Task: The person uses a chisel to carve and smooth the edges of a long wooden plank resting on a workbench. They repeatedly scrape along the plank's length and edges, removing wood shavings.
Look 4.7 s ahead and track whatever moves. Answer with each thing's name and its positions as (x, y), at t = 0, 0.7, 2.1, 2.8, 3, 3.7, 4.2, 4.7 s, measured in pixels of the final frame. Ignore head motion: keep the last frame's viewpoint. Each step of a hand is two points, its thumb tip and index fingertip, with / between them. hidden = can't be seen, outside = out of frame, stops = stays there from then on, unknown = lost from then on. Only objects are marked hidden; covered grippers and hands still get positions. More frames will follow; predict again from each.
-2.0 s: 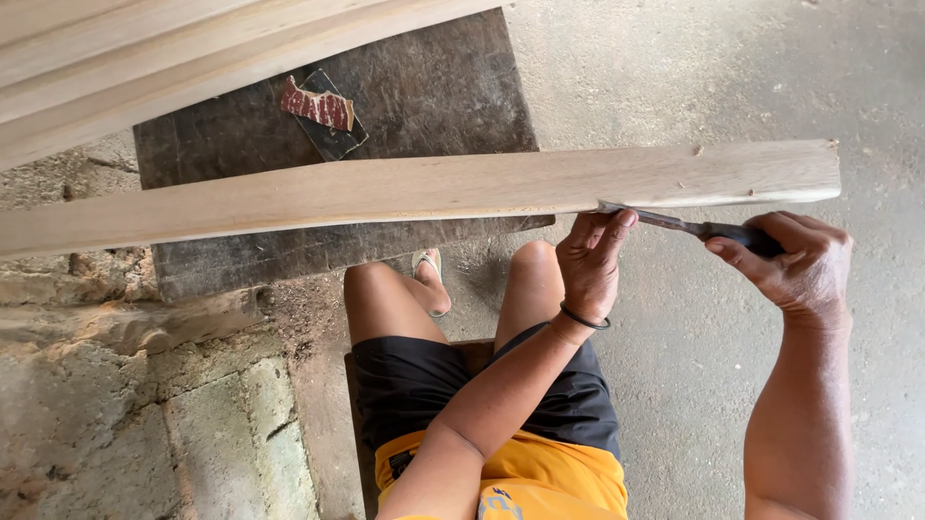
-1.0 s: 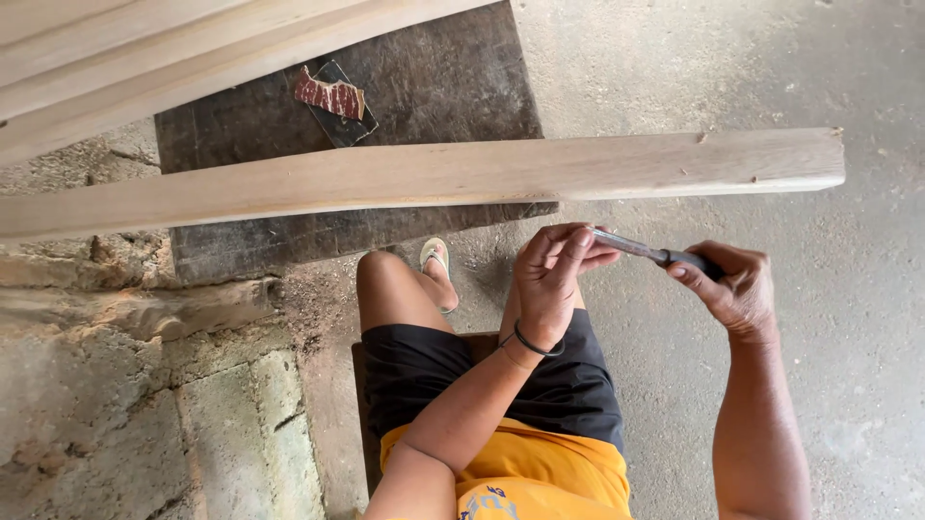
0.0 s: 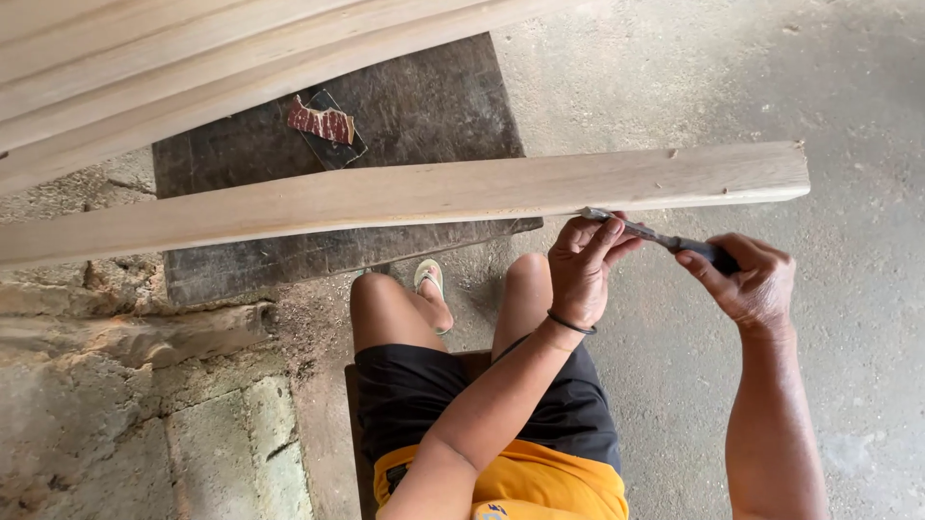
chisel with black handle: (663, 240) (666, 233) (650, 233) (649, 232) (673, 234) (631, 231) (662, 232) (649, 230)
left hand: (615, 227)/(610, 224) (615, 224)/(610, 225) (600, 226)/(594, 223) (595, 225)/(590, 226) (617, 223)/(613, 223) (578, 226)/(573, 222) (608, 223)/(603, 223) (594, 222)/(588, 220)
right hand: (682, 253)/(706, 258) (685, 247)/(712, 242) (669, 246)/(699, 241) (670, 242)/(702, 244) (693, 244)/(724, 243) (651, 241)/(685, 242) (690, 245)/(720, 254) (676, 242)/(705, 245)

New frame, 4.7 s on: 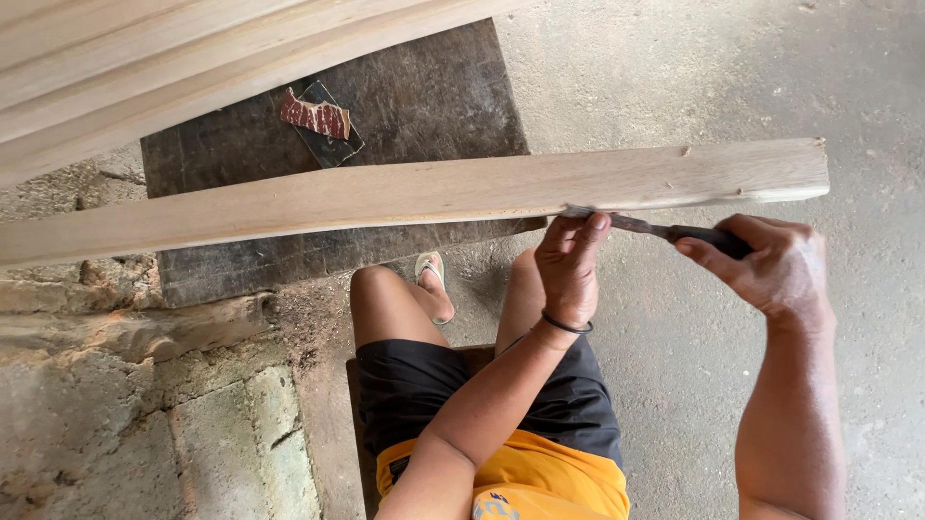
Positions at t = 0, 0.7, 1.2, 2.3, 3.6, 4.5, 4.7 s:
chisel with black handle: (659, 231) (676, 231) (675, 230) (642, 237) (634, 237) (607, 234) (620, 236)
left hand: (601, 223)/(595, 220) (619, 226)/(619, 222) (616, 223)/(618, 222) (576, 227)/(583, 230) (568, 227)/(577, 224) (540, 223)/(550, 232) (553, 226)/(565, 231)
right hand: (687, 242)/(717, 245) (697, 242)/(728, 235) (694, 242)/(725, 238) (663, 244)/(697, 245) (658, 248)/(690, 246) (636, 240)/(670, 247) (647, 245)/(678, 247)

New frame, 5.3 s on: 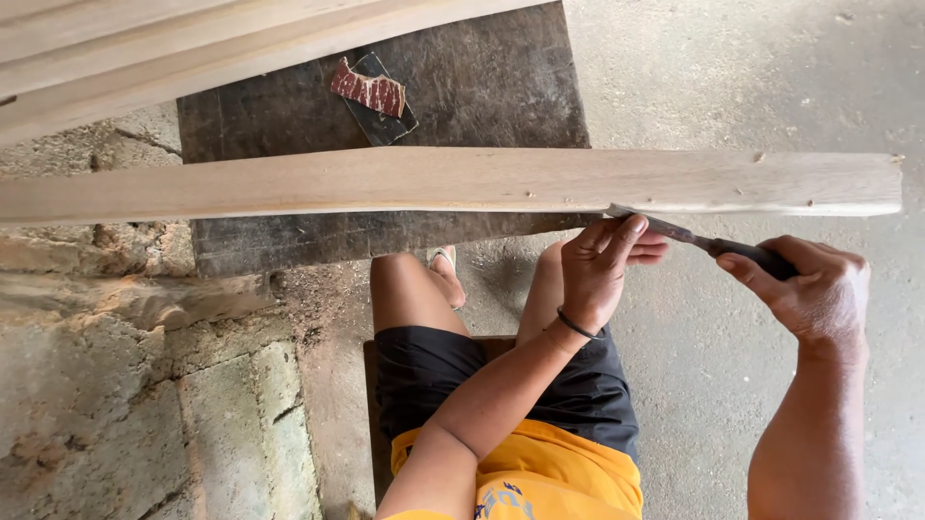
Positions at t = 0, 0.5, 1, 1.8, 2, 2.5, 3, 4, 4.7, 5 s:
chisel with black handle: (702, 243) (684, 236) (658, 230) (594, 229) (667, 238) (682, 235) (683, 233) (669, 237) (621, 235) (711, 243)
left hand: (639, 223)/(647, 230) (621, 220)/(630, 225) (592, 216)/(600, 226) (530, 219)/(539, 224) (604, 228)/(614, 223) (620, 223)/(627, 227) (621, 222)/(628, 226) (604, 226)/(615, 229) (560, 228)/(569, 224) (648, 226)/(660, 231)
right hand: (727, 255)/(758, 264) (708, 249)/(743, 257) (685, 238)/(726, 250) (622, 238)/(676, 255) (687, 252)/(723, 256) (703, 245)/(740, 248) (703, 243)/(737, 245) (692, 248)/(729, 254) (641, 246)/(680, 248) (731, 256)/(764, 260)

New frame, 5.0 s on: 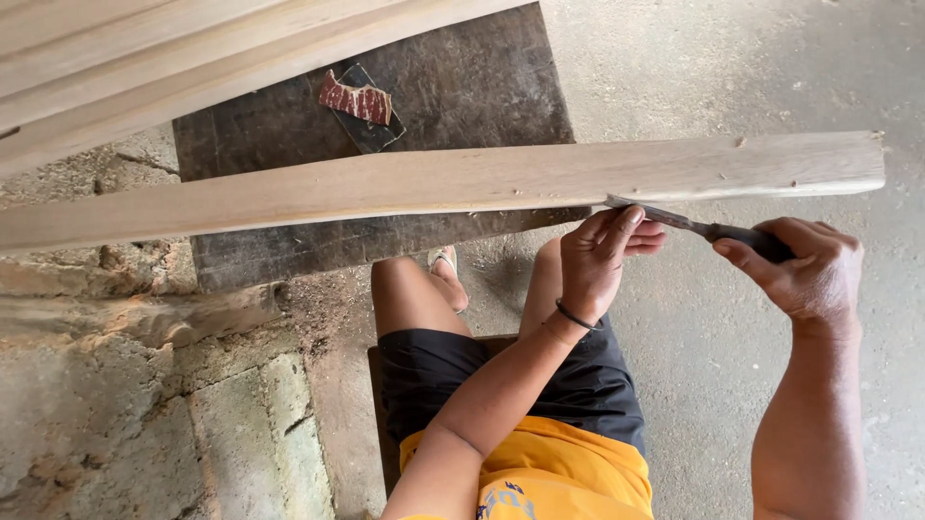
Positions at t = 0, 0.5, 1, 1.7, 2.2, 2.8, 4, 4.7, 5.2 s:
chisel with black handle: (699, 228) (695, 227) (671, 223) (683, 221) (688, 222) (662, 221) (669, 225) (666, 222) (612, 220)
left hand: (635, 215)/(647, 219) (627, 217)/(637, 216) (608, 216)/(617, 217) (618, 216)/(627, 218) (625, 216)/(633, 219) (597, 216)/(607, 218) (602, 216)/(612, 221) (600, 212)/(608, 216) (545, 212)/(557, 222)
right hand: (722, 240)/(754, 242) (716, 236)/(751, 239) (692, 234)/(730, 235) (702, 231)/(741, 230) (709, 231)/(745, 232) (683, 227)/(723, 231) (694, 235)/(735, 247) (687, 235)/(727, 241) (637, 229)/(687, 246)

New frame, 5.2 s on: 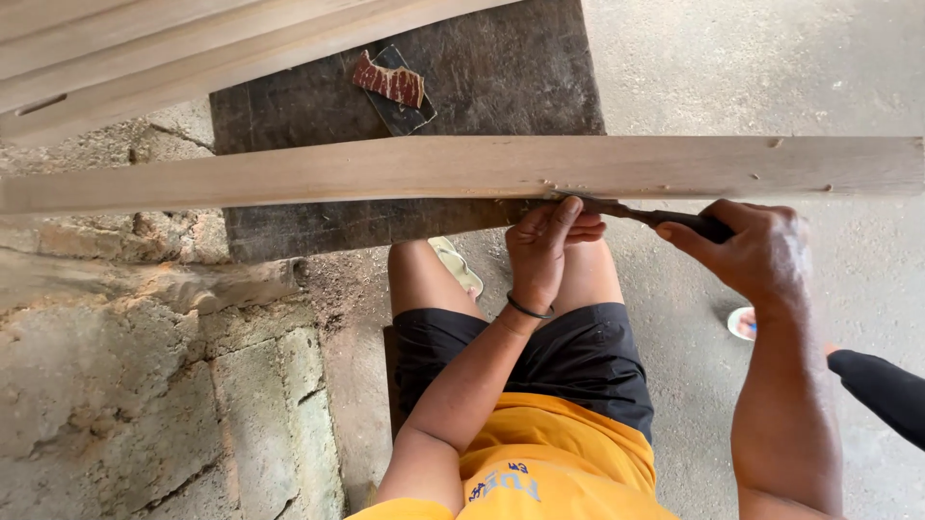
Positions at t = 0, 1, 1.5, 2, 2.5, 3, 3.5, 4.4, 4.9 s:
chisel with black handle: (640, 215) (627, 218) (616, 222) (605, 222) (609, 224) (585, 223) (551, 233) (593, 228) (584, 225)
left hand: (575, 204)/(585, 214) (559, 205)/(573, 214) (553, 206)/(563, 218) (540, 211)/(551, 217) (543, 211)/(556, 219) (521, 209)/(533, 216) (492, 217)/(504, 219) (534, 214)/(543, 223) (525, 213)/(535, 222)
right hand: (665, 226)/(714, 245) (651, 227)/(688, 237) (642, 233)/(673, 239) (630, 235)/(664, 236) (636, 234)/(668, 239) (611, 234)/(646, 238) (579, 257)/(598, 249) (618, 241)/(631, 242) (611, 238)/(625, 238)

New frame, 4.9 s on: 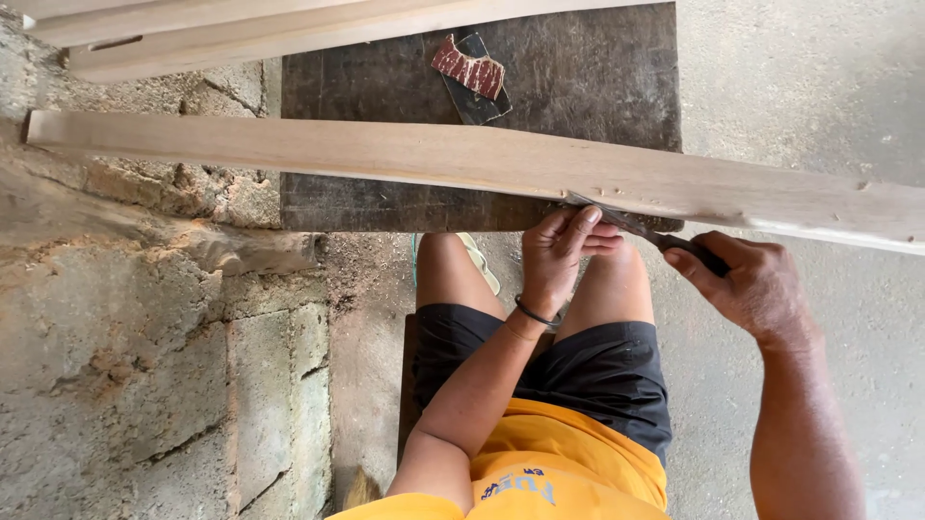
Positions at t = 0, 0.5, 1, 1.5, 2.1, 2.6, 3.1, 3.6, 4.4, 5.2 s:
chisel with black handle: (652, 237) (630, 230) (651, 240) (641, 236) (658, 241) (651, 238) (599, 229) (644, 241) (630, 238) (639, 240)
left hand: (594, 216)/(601, 227) (571, 211)/(582, 217) (594, 215)/(601, 226) (583, 213)/(591, 222) (603, 222)/(610, 224) (593, 219)/(602, 224) (544, 210)/(553, 216) (587, 216)/(594, 227) (571, 212)/(578, 223) (583, 216)/(591, 227)
right hand: (677, 254)/(689, 256) (652, 249)/(666, 242) (673, 260)/(684, 269) (664, 255)/(677, 270) (679, 259)/(691, 259) (671, 254)/(684, 252) (622, 244)/(654, 254) (669, 261)/(680, 273) (656, 256)/(666, 270) (664, 258)/(682, 263)

